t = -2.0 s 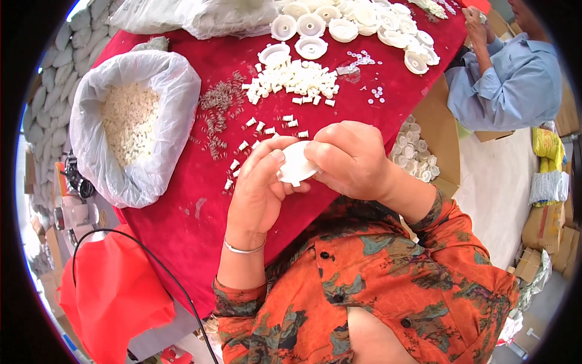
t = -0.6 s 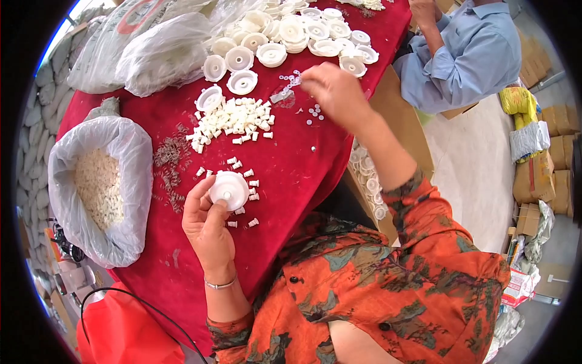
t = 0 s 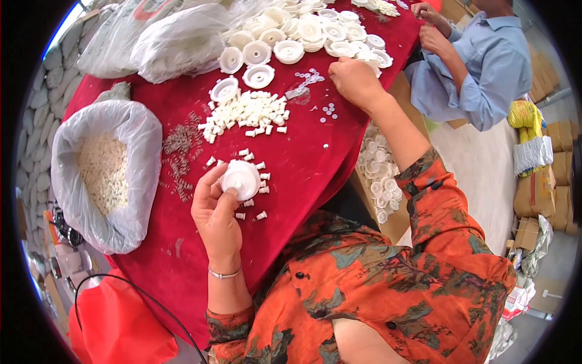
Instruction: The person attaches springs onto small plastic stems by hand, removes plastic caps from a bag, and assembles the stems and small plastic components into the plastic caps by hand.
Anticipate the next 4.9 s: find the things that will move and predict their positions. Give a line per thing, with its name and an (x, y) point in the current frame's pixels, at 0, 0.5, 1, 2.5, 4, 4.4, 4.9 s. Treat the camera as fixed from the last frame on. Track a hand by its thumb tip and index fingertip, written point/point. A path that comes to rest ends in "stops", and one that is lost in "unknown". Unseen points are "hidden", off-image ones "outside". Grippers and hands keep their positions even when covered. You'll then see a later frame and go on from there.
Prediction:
white plastic cap: (240, 180) (242, 179) (241, 178) (348, 166) hidden hidden hidden
white plastic cap: (258, 76) (258, 76) (258, 76) (258, 76) (206, 177) (231, 173) (240, 171)
left hand: (233, 190)/(225, 163) (240, 188)/(229, 161) (239, 185)/(229, 163) (236, 192)/(233, 169) (181, 185)/(189, 162) (216, 182)/(210, 158) (229, 187)/(219, 159)
right hand: (333, 77)/(334, 75) (261, 189)/(259, 183) (259, 186)/(249, 182) (351, 161)/(341, 152) (272, 164)/(268, 157) (255, 186)/(253, 178) (248, 190)/(252, 181)

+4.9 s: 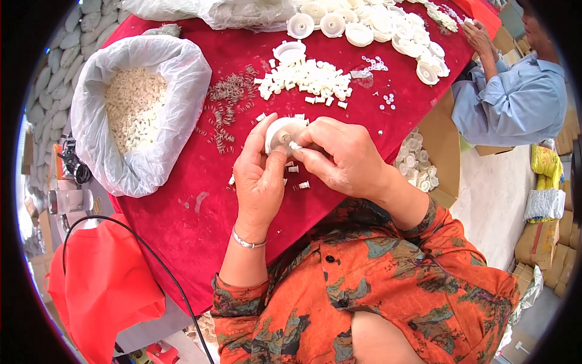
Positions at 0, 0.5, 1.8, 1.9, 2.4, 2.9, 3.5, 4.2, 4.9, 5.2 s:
white plastic cap: (286, 136) (288, 138) (303, 156) (304, 155) (290, 144) (283, 147) stops
left hand: (280, 147)/(276, 116) (285, 153)/(282, 120) (290, 155)/(301, 136) (289, 155)/(295, 132) (284, 153)/(273, 121) (273, 155)/(269, 128) (269, 150)/(264, 123) (278, 147)/(272, 124) (280, 145)/(274, 125) (281, 149)/(277, 129)
right hand: (302, 154)/(309, 146) (295, 148)/(297, 142) (316, 160)/(319, 153) (314, 158)/(316, 152) (311, 150)/(303, 124) (366, 66)/(365, 61) (367, 58)/(364, 57) (297, 154)/(294, 147) stops

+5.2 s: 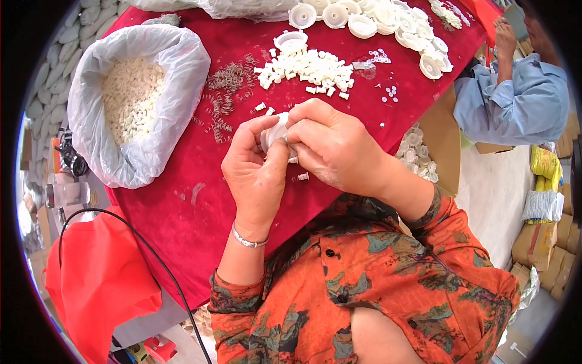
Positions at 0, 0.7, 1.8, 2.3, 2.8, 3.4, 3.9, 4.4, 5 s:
white plastic cap: (279, 135) (309, 142) hidden hidden hidden hidden hidden hidden hidden
white plastic cap: (362, 25) (362, 25) (342, 32) (258, 122) (284, 124) (292, 127) (293, 126) (299, 132) (305, 139)
small plastic stem with spring: hidden hidden (317, 135) (317, 137) (302, 132) (296, 132) (294, 129) hidden hidden
left hand: (280, 139)/(276, 118) (295, 146)/(296, 116) (269, 133)/(272, 115) (251, 128)/(247, 106) (279, 136)/(270, 109) (287, 138)/(279, 110) (291, 141)/(284, 113) (288, 144)/(289, 120) (288, 153)/(301, 132)
right hand: (297, 145)/(296, 138) (322, 134)/(311, 115) (356, 51)/(354, 45) (328, 139)/(322, 127) (312, 142)/(315, 131) (304, 138)/(309, 131) (301, 136)/(307, 130) (302, 138)/(314, 116) (306, 149)/(314, 138)

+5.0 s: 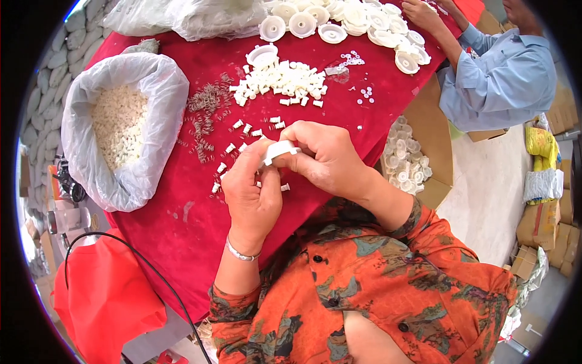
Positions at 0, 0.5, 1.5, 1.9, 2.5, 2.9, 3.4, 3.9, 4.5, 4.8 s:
white plastic cap: (281, 151) (282, 149) (268, 147) (276, 151) (264, 150) (261, 148) (261, 149) (261, 149) (260, 143) (259, 142)
left hand: (268, 166)/(277, 145) (268, 163)/(275, 139) (262, 162)/(251, 128) (269, 165)/(262, 130) (259, 157)/(252, 131) (254, 155)/(246, 130) (257, 154)/(249, 131) (258, 152)/(252, 133) (259, 149)/(251, 128) (260, 149)/(251, 127)
right hand: (282, 161)/(289, 150) (282, 159)/(284, 147) (295, 152)/(280, 133) (290, 154)/(281, 134) (347, 53)/(345, 51) (324, 71)/(326, 70) (278, 151)/(278, 146) (277, 156)/(275, 150) (278, 147)/(273, 143) (277, 148)/(271, 142)

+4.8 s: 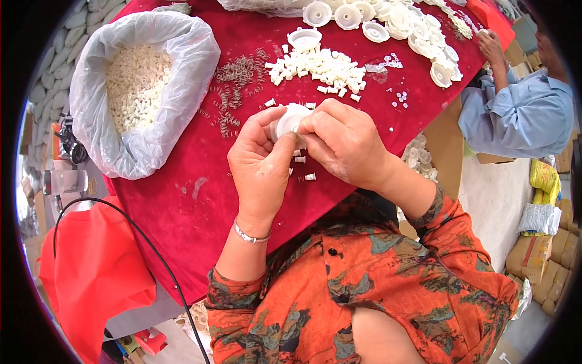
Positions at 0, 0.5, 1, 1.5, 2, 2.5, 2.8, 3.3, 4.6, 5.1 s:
white plastic cap: (376, 32) (376, 32) (376, 32) (375, 33) (259, 125) (263, 114) (283, 114) (289, 116) (304, 129) (309, 133)
small plastic stem with spring: (315, 112) (315, 112) (315, 112) (315, 112) (315, 112) (309, 119) (296, 123) (292, 120) hidden hidden
left hand: (293, 132)/(286, 108) (291, 139)/(290, 112) (288, 134)/(296, 118) (264, 127)/(271, 113) (254, 120)/(260, 106) (256, 127)/(247, 94) (276, 129)/(270, 97) (284, 131)/(279, 99) (292, 143)/(303, 116) (293, 147)/(307, 121)
right hand: (311, 134)/(307, 127) (314, 126)/(316, 109) (422, 163)/(423, 158) (380, 41)/(378, 41) (321, 109)/(316, 98) (316, 124)/(321, 117) (303, 133)/(311, 125) (299, 129)/(305, 122) (305, 137)/(318, 118) (311, 135)/(320, 120)

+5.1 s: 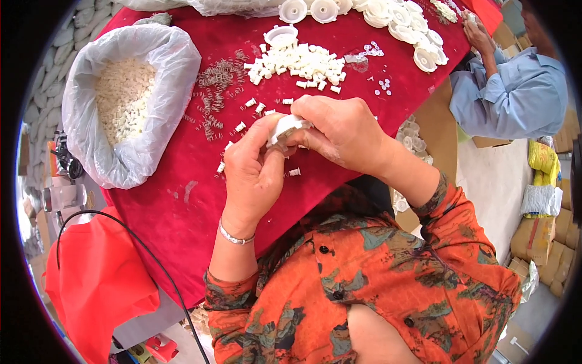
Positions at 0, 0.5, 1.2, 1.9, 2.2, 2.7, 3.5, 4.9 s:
white plastic cap: (288, 129) (290, 122) (292, 148) (290, 134) (297, 143) (288, 136) (277, 129) (274, 127)
left hand: (275, 144)/(286, 117) (282, 140)/(285, 113) (271, 142)/(291, 121) (285, 146)/(282, 107) (289, 156)/(286, 111) (276, 144)/(271, 108) (268, 134)/(263, 105) (271, 132)/(265, 108)
right hand: (291, 130)/(299, 115) (287, 132)/(303, 117) (305, 149)/(308, 140) (302, 137)/(285, 103) (306, 141)/(286, 111) (307, 120)/(299, 98) (377, 45)/(375, 42) (295, 135)/(288, 128)

